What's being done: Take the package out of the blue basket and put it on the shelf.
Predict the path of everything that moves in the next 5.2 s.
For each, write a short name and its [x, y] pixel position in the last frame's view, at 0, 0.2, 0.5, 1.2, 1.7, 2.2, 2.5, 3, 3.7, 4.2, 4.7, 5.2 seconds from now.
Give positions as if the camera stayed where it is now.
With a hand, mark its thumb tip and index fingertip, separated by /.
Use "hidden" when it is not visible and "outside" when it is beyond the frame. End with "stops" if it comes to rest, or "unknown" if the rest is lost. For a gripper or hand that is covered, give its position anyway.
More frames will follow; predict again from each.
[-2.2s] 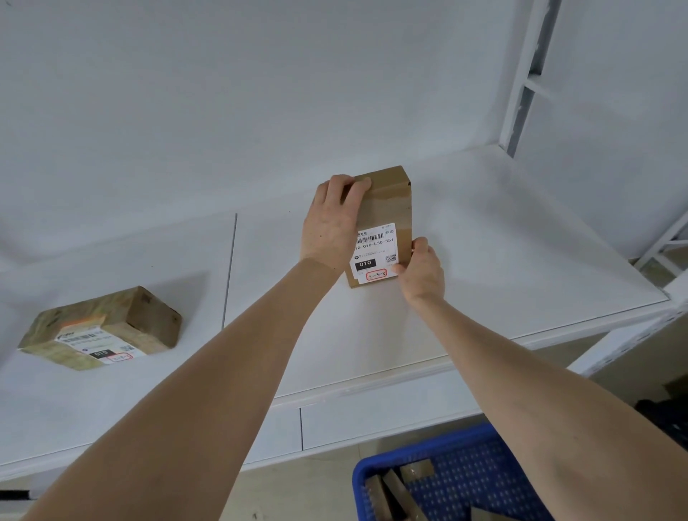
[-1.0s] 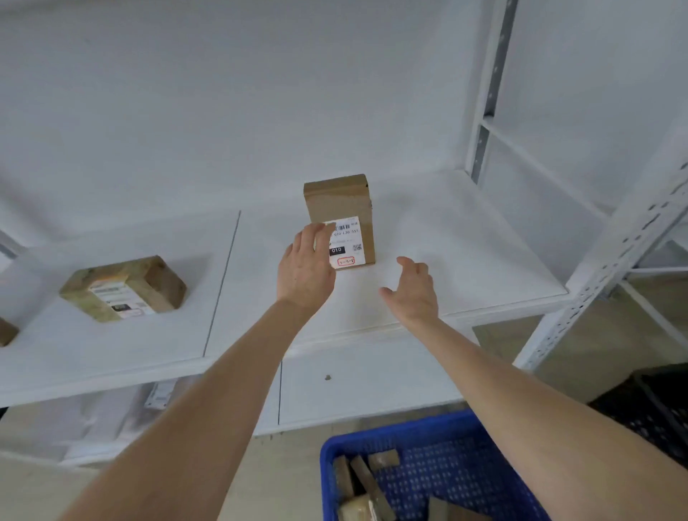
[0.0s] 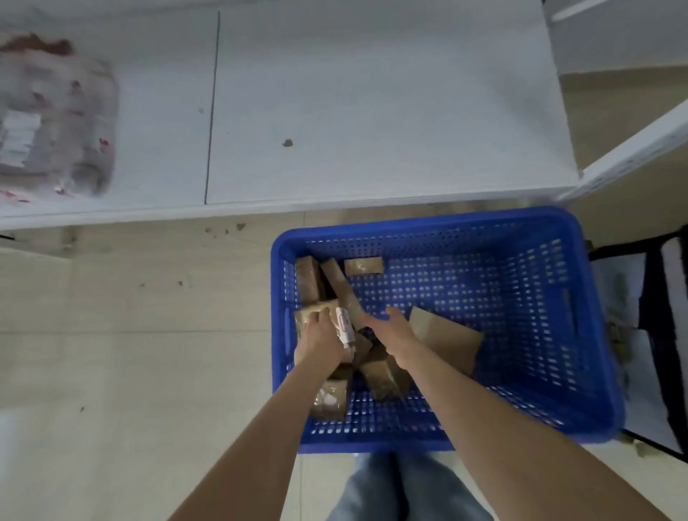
small brown cardboard box, 010 label: [327, 323] [332, 330] [340, 331] [381, 190] hidden hidden hidden hidden hidden hidden hidden hidden
left hand: [329, 339]/[325, 306] [322, 323]/[317, 291] [337, 313]/[330, 300] [318, 166]/[278, 211] unknown
right hand: [355, 310]/[384, 307] [344, 316]/[351, 329] [344, 324]/[351, 331] [414, 185]/[401, 219] unknown

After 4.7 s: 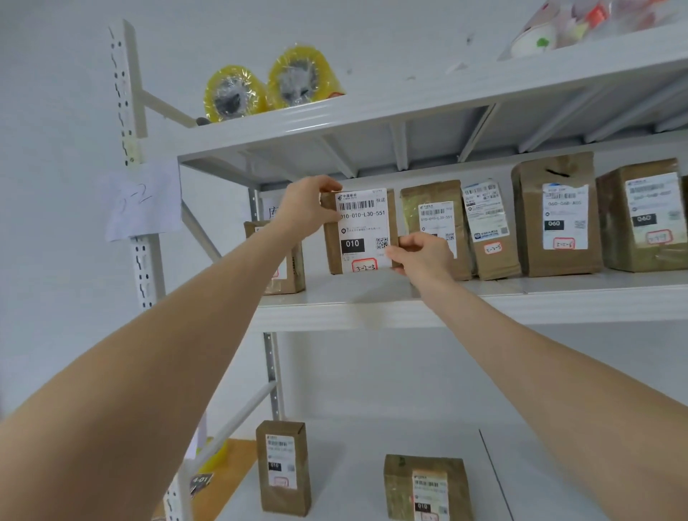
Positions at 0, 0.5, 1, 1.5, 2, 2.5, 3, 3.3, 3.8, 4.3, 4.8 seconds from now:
small brown cardboard box, 010 label: [361, 231] [307, 238] [344, 251] [359, 259] stops
left hand: [339, 214]/[339, 188] [293, 223]/[298, 202] [330, 233]/[338, 219] [337, 238]/[348, 227] [351, 245]/[357, 229] stops
right hand: [386, 250]/[395, 248] [337, 254]/[337, 250] [376, 266]/[374, 263] [392, 271]/[390, 271] [388, 279]/[391, 278] [393, 278]/[394, 275] [392, 274]/[392, 273] [389, 272]/[388, 274] [395, 275]/[389, 273] [394, 276]/[386, 277] [391, 273]/[391, 273]

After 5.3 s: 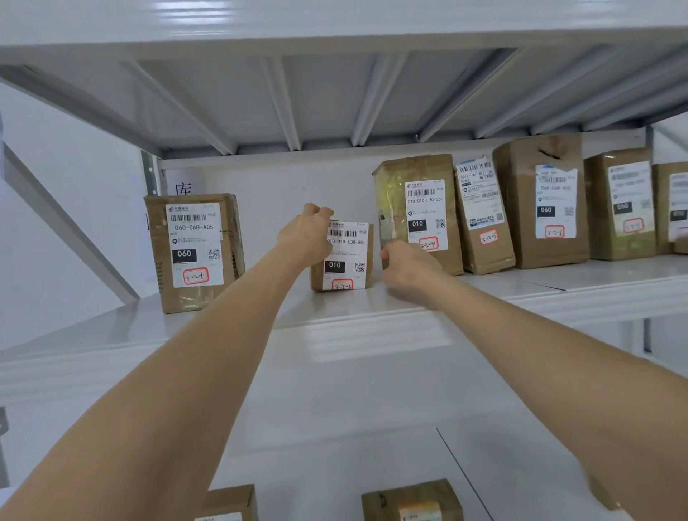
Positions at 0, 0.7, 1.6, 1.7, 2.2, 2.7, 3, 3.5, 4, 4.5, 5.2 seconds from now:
left hand: [321, 240]/[327, 208] [499, 303]/[504, 268] outside outside outside outside outside outside outside outside outside
right hand: [394, 271]/[386, 261] [566, 325]/[559, 274] outside outside outside outside outside outside outside outside outside

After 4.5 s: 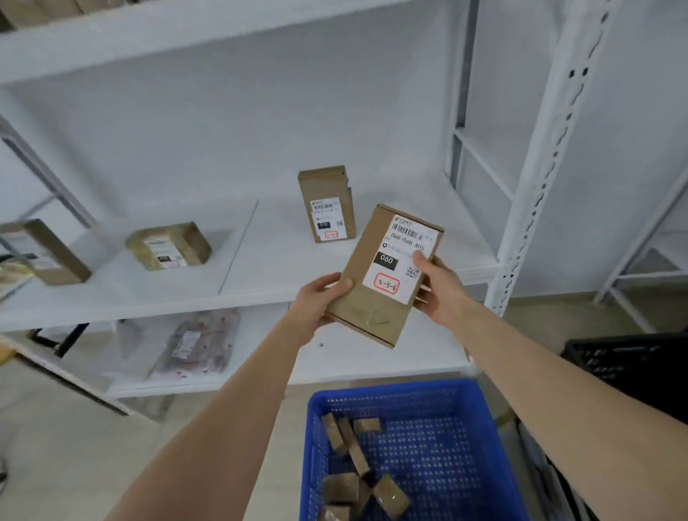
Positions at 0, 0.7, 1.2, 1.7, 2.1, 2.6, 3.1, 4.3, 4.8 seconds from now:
flat brown cardboard box, 060 label: [385, 275] [357, 201] [259, 149] [203, 230] [232, 258] [242, 238] [243, 227] [246, 236] [248, 236]
left hand: [351, 283]/[344, 278] [320, 217]/[312, 208] [221, 170]/[220, 157] [171, 246]/[179, 231] [207, 244]/[206, 238] [212, 228]/[216, 218] [218, 225]/[219, 213] [215, 234]/[226, 210] [217, 232]/[226, 208]
right hand: [410, 256]/[409, 253] [379, 220]/[378, 204] [286, 166]/[291, 151] [211, 243]/[230, 223] [244, 272]/[259, 247] [255, 248]/[264, 227] [256, 237]/[267, 217] [264, 255]/[269, 251] [267, 259]/[270, 257]

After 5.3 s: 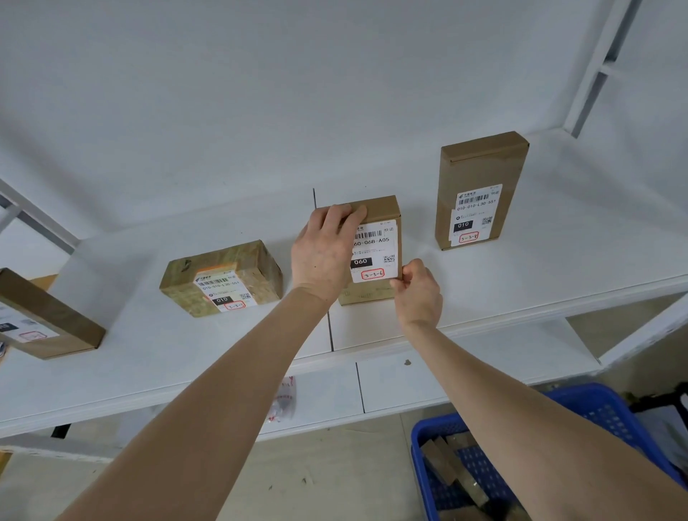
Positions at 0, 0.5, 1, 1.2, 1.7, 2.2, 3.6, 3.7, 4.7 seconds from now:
flat brown cardboard box, 060 label: [367, 250] [362, 245] [360, 233] [359, 230] [358, 221] [358, 220] [361, 217] [360, 217] [367, 221]
left hand: [341, 252]/[353, 215] [339, 246]/[351, 209] [339, 244]/[349, 200] [335, 237]/[348, 198] [336, 230]/[347, 187] [336, 236]/[346, 192] [340, 212]/[352, 163] [342, 209]/[357, 169] [593, 438]/[579, 414]
right hand: [399, 279]/[402, 276] [396, 293]/[401, 261] [389, 278]/[400, 246] [389, 275]/[399, 243] [385, 264]/[396, 231] [382, 264]/[396, 231] [388, 274]/[403, 239] [392, 273]/[405, 238] [650, 421]/[641, 399]

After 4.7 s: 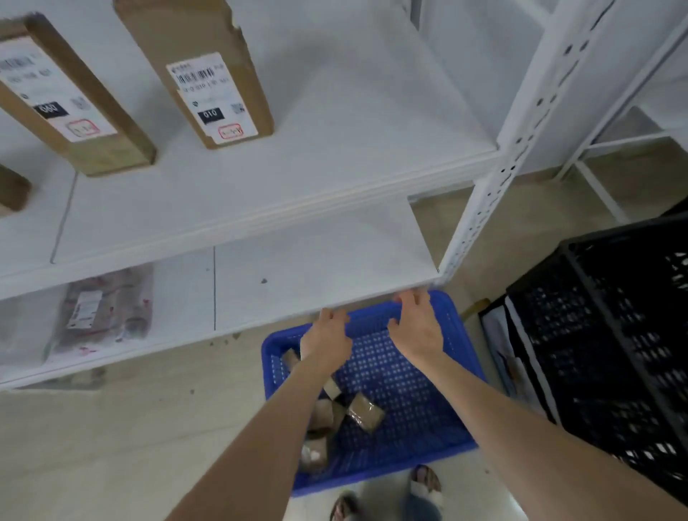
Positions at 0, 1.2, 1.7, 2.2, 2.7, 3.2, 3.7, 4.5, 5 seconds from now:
tape-wrapped brown box, 010 label: [365, 413] [365, 359] [334, 284] [299, 241] [358, 134] hidden hidden outside [477, 24]
left hand: [343, 334]/[344, 315] [358, 361]/[345, 367] [346, 315]/[302, 281] [315, 218]/[269, 213] [344, 176]/[206, 107] outside outside outside [396, 87]/[388, 32]
right hand: [392, 316]/[395, 297] [375, 364]/[379, 365] [327, 292]/[338, 289] [342, 190]/[321, 222] [321, 161]/[325, 180] outside/[369, 36] outside [419, 65]/[415, 3] [464, 100]/[456, 91]

